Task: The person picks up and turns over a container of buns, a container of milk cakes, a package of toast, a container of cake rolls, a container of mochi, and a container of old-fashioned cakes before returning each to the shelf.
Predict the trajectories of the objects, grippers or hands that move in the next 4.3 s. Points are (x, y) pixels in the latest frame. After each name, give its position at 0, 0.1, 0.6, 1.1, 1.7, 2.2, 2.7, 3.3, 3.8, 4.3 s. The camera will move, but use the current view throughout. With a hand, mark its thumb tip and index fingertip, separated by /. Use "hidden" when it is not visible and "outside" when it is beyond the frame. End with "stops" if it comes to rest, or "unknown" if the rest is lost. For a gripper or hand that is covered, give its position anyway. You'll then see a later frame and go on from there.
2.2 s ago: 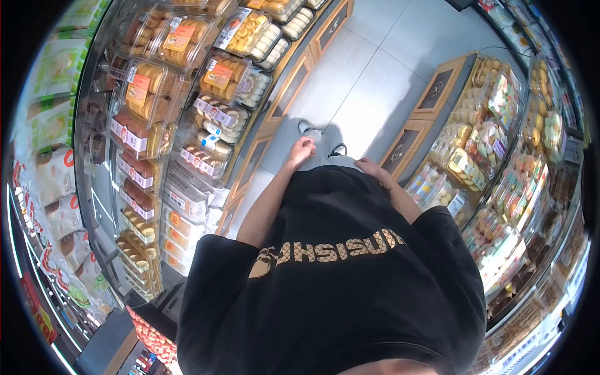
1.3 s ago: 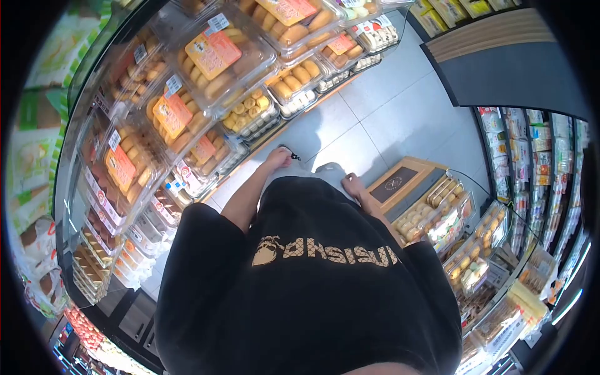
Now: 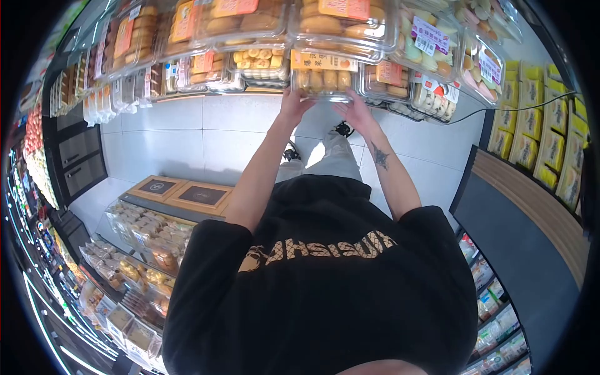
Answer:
clear container of buns with yellow label: (323, 67) (322, 75) (286, 135) (229, 179) (223, 191) (220, 214) (237, 246) (239, 246) (246, 249) (252, 241)
left hand: (306, 93)/(304, 86) (302, 104)/(303, 98) (236, 170)/(243, 149) (158, 207)/(167, 168) (203, 172)/(209, 150) (193, 227)/(177, 196) (212, 255)/(181, 262) (208, 262)/(177, 266) (209, 263)/(188, 261) (210, 249)/(194, 235)
right hand: (351, 90)/(345, 90) (345, 99)/(339, 97) (276, 197)/(293, 166) (220, 250)/(227, 220) (239, 255)/(226, 252) (252, 255)/(243, 254) unknown

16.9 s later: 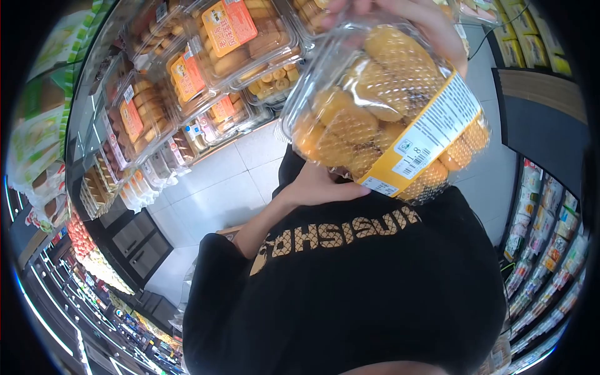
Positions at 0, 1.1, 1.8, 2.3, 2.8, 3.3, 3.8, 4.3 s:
clear container of buns with yellow label: (389, 112) (278, 199) (308, 183) (331, 105) (335, 72) (328, 60) stops
left hand: (367, 197)/(367, 146) (244, 230)/(224, 212) (267, 201)/(273, 183) (301, 145)/(299, 120) (322, 101)/(321, 98) (321, 94)/(326, 91) (294, 184)/(296, 180) (311, 232)/(313, 228)
right hand: outside/(365, 20) (321, 224)/(310, 191) (330, 207)/(326, 189) (364, 127)/(359, 114) (369, 82)/(365, 82) (358, 79)/(354, 85) (351, 127)/(354, 123) (279, 170)/(284, 158)

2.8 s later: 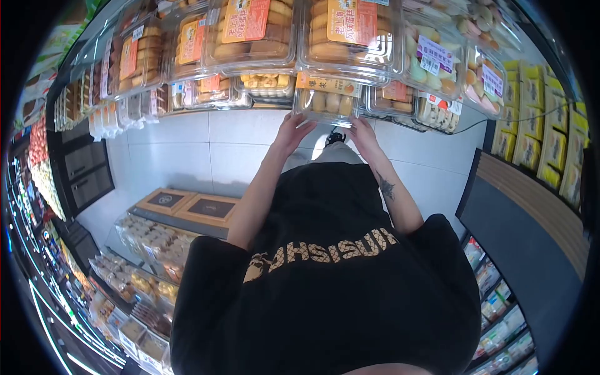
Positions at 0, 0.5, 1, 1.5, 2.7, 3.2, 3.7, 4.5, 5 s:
clear container of buns with yellow label: (327, 94) (326, 80) (326, 80) (326, 80) hidden hidden hidden hidden hidden
left hand: (302, 114)/(303, 111) (304, 108)/(310, 107) (246, 178)/(249, 175) (245, 228)/(248, 225) (206, 220)/(211, 221) (143, 278)/(144, 279) (145, 289)/(150, 289) (137, 293)/(143, 295) (132, 306)/(140, 310)
right hand: (353, 116)/(350, 114) (344, 109)/(338, 112) (318, 147)/(323, 146) (238, 159)/(247, 150) (157, 191)/(162, 185) (135, 234)/(138, 233) (128, 277)/(131, 277) (126, 280)/(136, 278) (123, 288)/(134, 286)

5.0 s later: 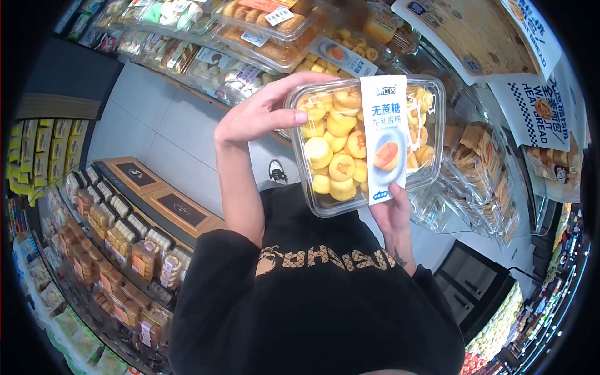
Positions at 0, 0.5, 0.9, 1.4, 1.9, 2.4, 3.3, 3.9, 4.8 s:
clear container of milk cakes with white and blue label: (368, 142) (356, 120) (357, 116) (365, 114) (314, 144) (320, 148) (333, 97) (334, 109) (331, 117)
left hand: (309, 124)/(334, 83) (285, 65)/(317, 58) (284, 75)/(315, 47) (313, 113)/(326, 78) (306, 89)/(319, 78) (306, 91)/(327, 79) (294, 85)/(309, 85) (279, 65)/(301, 71) (287, 91)/(315, 79)
right hand: (395, 186)/(380, 155) (380, 175)/(367, 146) (360, 175)/(351, 139) (352, 183)/(362, 152) (355, 165)/(404, 128) (366, 167)/(423, 132) (354, 166)/(389, 131) (336, 176)/(353, 145) (318, 190)/(320, 165)

